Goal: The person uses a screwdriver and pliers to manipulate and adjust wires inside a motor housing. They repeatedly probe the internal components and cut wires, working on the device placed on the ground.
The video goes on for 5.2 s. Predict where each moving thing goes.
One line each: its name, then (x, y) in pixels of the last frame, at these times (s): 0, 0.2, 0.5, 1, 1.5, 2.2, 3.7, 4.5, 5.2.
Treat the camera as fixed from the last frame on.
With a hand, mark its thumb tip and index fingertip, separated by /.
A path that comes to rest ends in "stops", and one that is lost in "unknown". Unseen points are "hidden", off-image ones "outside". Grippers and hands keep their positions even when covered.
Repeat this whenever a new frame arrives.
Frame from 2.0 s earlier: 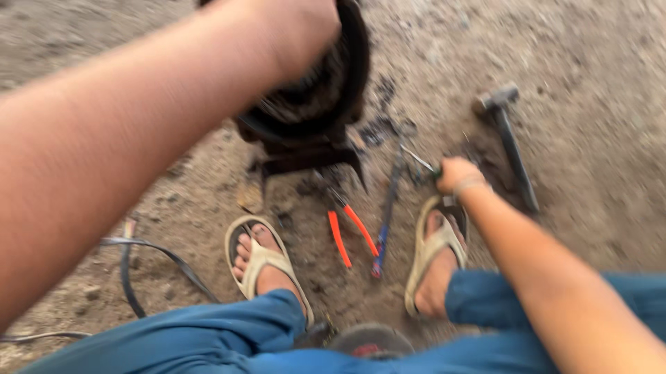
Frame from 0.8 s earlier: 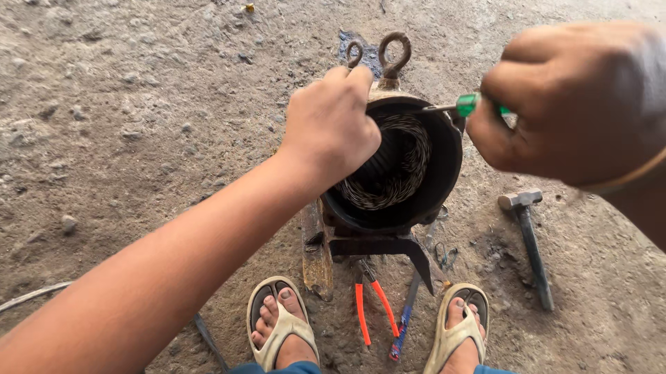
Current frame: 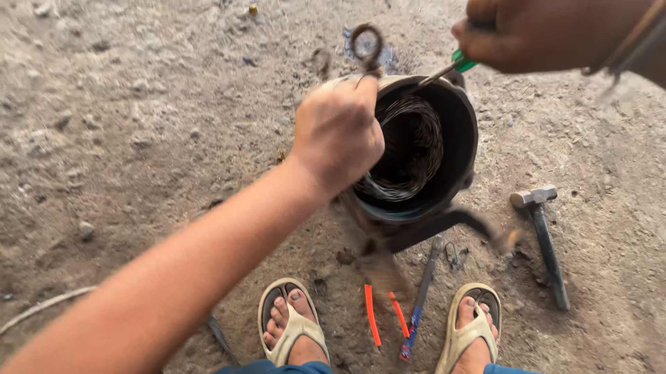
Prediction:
green-handled screwdriver: (461, 62) (474, 107) (476, 194) (506, 129) (559, 180) (499, 172) (490, 174) (498, 167) (517, 156)
rusty cylindrical motor housing: (401, 148) (398, 143) (383, 135) (388, 140) (396, 163) (391, 164) (415, 168) (404, 181) (402, 179)
coiled wire winding bundle: (401, 151) (403, 147) (378, 132) (383, 140) (394, 163) (391, 183) (415, 178) (402, 188) (398, 189)
left hand: (352, 107)/(366, 91) (356, 118)/(357, 93) (324, 96)/(331, 82) (330, 103)/(341, 90) (344, 133)/(357, 98) (349, 152)/(355, 120) (472, 147)/(412, 149) (485, 145)/(433, 177) (478, 128)/(438, 171)
right hand: (458, 50)/(487, 49) (480, 101)/(500, 96) (489, 217)/(506, 200) (499, 148)/(512, 131) (538, 214)/(531, 174) (507, 214)/(486, 173) (500, 225)/(479, 176) (489, 197)/(477, 175) (493, 193)/(494, 172)

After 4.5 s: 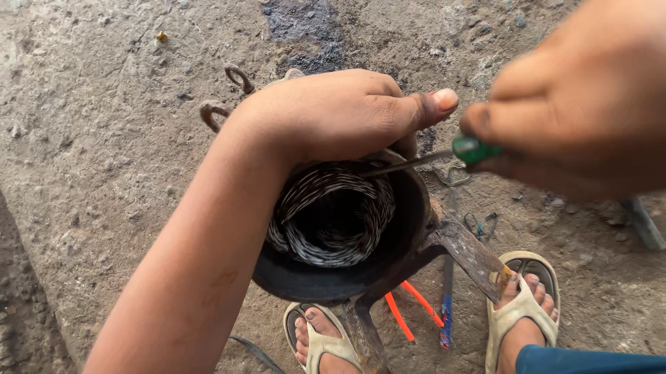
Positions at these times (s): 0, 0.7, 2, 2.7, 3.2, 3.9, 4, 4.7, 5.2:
green-handled screwdriver: (463, 151) (445, 158) (449, 170) (461, 174) (433, 161) (448, 165) (437, 147) (404, 81) (375, 40)
rusty cylindrical motor housing: (335, 203) (331, 202) (333, 193) (366, 156) (352, 154) (365, 240) (343, 232) (286, 108) (308, 163)
coiled wire winding bundle: (333, 216) (328, 217) (333, 208) (365, 195) (351, 186) (372, 264) (363, 249) hidden hidden
left hand: (445, 106)/(400, 157) (425, 77)/(400, 152) (425, 89)/(397, 153) (430, 115)/(397, 166) (426, 112)/(370, 162) (330, 175)/(326, 170) (320, 236)/(312, 204) (308, 89)/(289, 79) (316, 140)/(308, 124)
right hand: (497, 164)/(474, 128) (477, 184)/(477, 142) (501, 199)/(467, 148) (504, 195)/(482, 150) (485, 172)/(454, 140) (465, 181)/(489, 157) (461, 163)/(481, 144) (422, 69)/(414, 44) (394, 6)/outside

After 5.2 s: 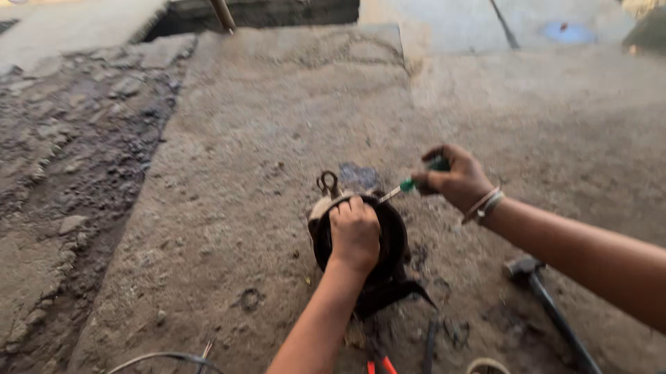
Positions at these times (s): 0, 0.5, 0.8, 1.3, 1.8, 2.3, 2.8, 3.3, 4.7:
green-handled screwdriver: (405, 186) (396, 185) (397, 187) (385, 205) (392, 206) (404, 203) (409, 219) (398, 223) (360, 204)
rusty cylindrical motor housing: (356, 237) (371, 251) (369, 250) (378, 253) (373, 251) (380, 245) (375, 239) (368, 236) (358, 234)
coiled wire winding bundle: hidden (382, 250) (378, 253) (384, 255) (381, 254) (378, 249) (375, 243) (370, 238) (356, 236)
left hand: (365, 225)/(364, 216) (363, 227)/(365, 231) (358, 228)/(363, 228) (366, 225)/(372, 221) (363, 223)/(372, 214) (355, 202)/(340, 192) (359, 196)/(349, 196) (351, 194)/(346, 190) (328, 203)/(333, 192)
right hand: (414, 175)/(420, 160) (397, 162)/(405, 153) (395, 165)/(408, 162) (387, 175)/(392, 178) (379, 169)/(393, 196) (409, 158)/(396, 170) (414, 180)/(413, 208) (406, 186)/(404, 212) (354, 159)/(355, 177)

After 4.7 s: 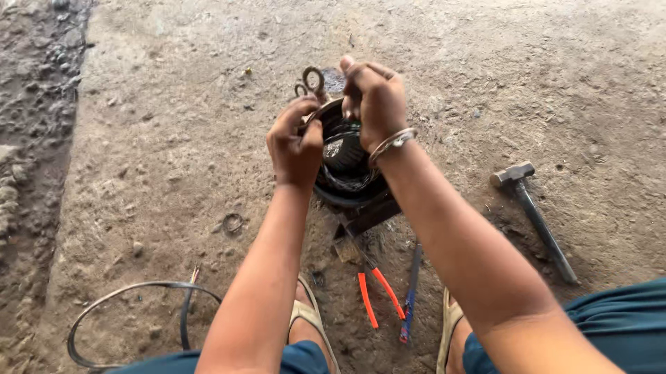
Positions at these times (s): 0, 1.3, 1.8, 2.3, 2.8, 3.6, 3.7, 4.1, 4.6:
green-handled screwdriver: (354, 118) hidden (350, 140) (349, 157) (345, 154) (409, 92) (389, 81) (347, 66) (341, 88)
rusty cylindrical motor housing: (349, 154) (346, 153) (342, 148) (342, 152) (344, 148) (342, 145) (335, 146) (336, 136) (339, 141)
coiled wire winding bundle: (347, 156) (343, 159) (334, 156) (332, 153) (339, 143) (353, 144) (350, 146) (346, 143) (343, 147)
left hand: (314, 120)/(319, 107) (330, 108)/(318, 105) (323, 107)/(318, 103) (319, 110)/(314, 104) (317, 123)/(311, 106) (348, 153)/(339, 151) (346, 158)/(337, 151) (341, 158)/(335, 154) (335, 165)/(335, 149)
right hand: (346, 62)/(349, 85) (364, 151)/(373, 162) (353, 155)/(365, 164) (348, 169)/(352, 175) (343, 170)/(347, 174) (397, 109)/(412, 109) (377, 88)/(392, 84) (336, 63)/(346, 73) unknown

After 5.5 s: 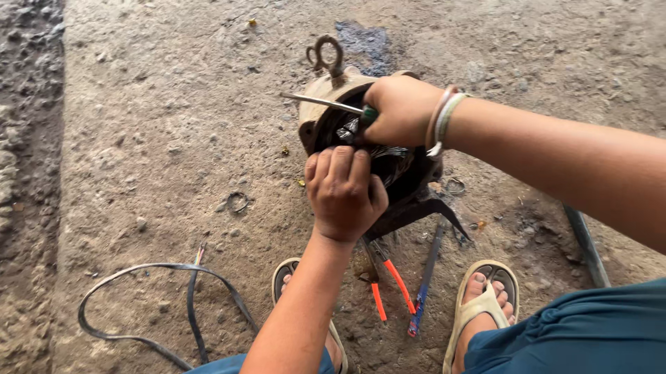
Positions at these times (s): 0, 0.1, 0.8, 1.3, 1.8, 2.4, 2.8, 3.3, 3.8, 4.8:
green-handled screwdriver: (363, 113) (365, 112) (365, 118) (387, 113) (378, 106) (387, 102) (403, 114) (391, 113) (385, 108) (526, 162)
rusty cylindrical motor housing: (369, 143) (372, 142) (375, 146) (374, 152) (371, 148) (377, 143) (373, 146) (369, 147) (367, 139) (365, 159)
coiled wire winding bundle: (377, 154) (381, 153) (385, 158) (389, 160) (393, 148) (398, 151) (392, 152) (391, 151) (390, 146) (389, 197)
left hand: (369, 172)/(364, 159) (370, 172)/(365, 159) (367, 171)/(365, 157) (369, 172)/(368, 157) (395, 170)/(378, 147) (391, 172)/(384, 152) (387, 174)/(378, 147) (394, 170)/(380, 140) (386, 169)/(377, 154) (383, 214)/(375, 197)
right hand: (372, 134)/(375, 127) (370, 134)/(376, 127) (378, 108)/(391, 103) (390, 133)/(401, 75) (397, 112)/(399, 96) (401, 111)/(403, 89) (408, 132)/(389, 51) (403, 131)/(398, 39) (406, 115)/(405, 57) (498, 186)/(504, 174)

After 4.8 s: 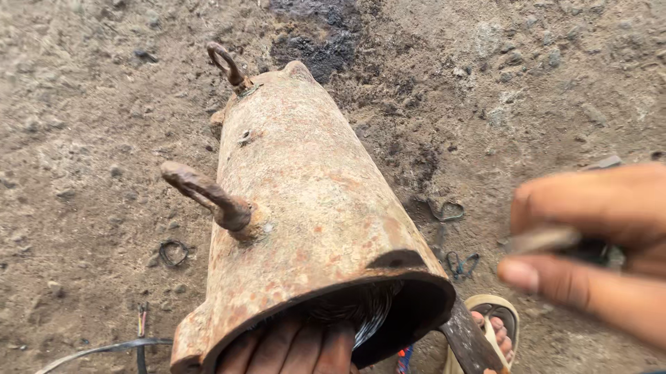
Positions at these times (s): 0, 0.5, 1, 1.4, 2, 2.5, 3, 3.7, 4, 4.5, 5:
green-handled screwdriver: (583, 247) (450, 348) (408, 296) (392, 290) (654, 183) (549, 268) (574, 358) outside outside outside outside
rusty cylindrical motor housing: (317, 229) (316, 243) (311, 231) (305, 246) (310, 240) (318, 228) (314, 260) (318, 172) (325, 182) (322, 190) (314, 180)
coiled wire winding bundle: (359, 314) (362, 306) (348, 300) (337, 315) (357, 300) (364, 293) (328, 307) (322, 169) (330, 176) (327, 186) (318, 176)
left hand: (349, 353)/(335, 325) (359, 360)/(341, 314) (355, 341)/(336, 300) (349, 353)/(331, 309) (346, 343)/(335, 304) (349, 320)/(340, 299) (378, 373)/(380, 346) (331, 175)/(331, 173) (345, 180)/(347, 180) (349, 188)/(347, 192) (335, 180)/(340, 181)
right hand: (529, 280)/(540, 253) (471, 350)/(445, 309) (411, 300)/(415, 286) (406, 294)/(419, 293) (573, 233)/(572, 195) (535, 303)/(519, 254) (533, 351)/(529, 302) outside outside outside outside

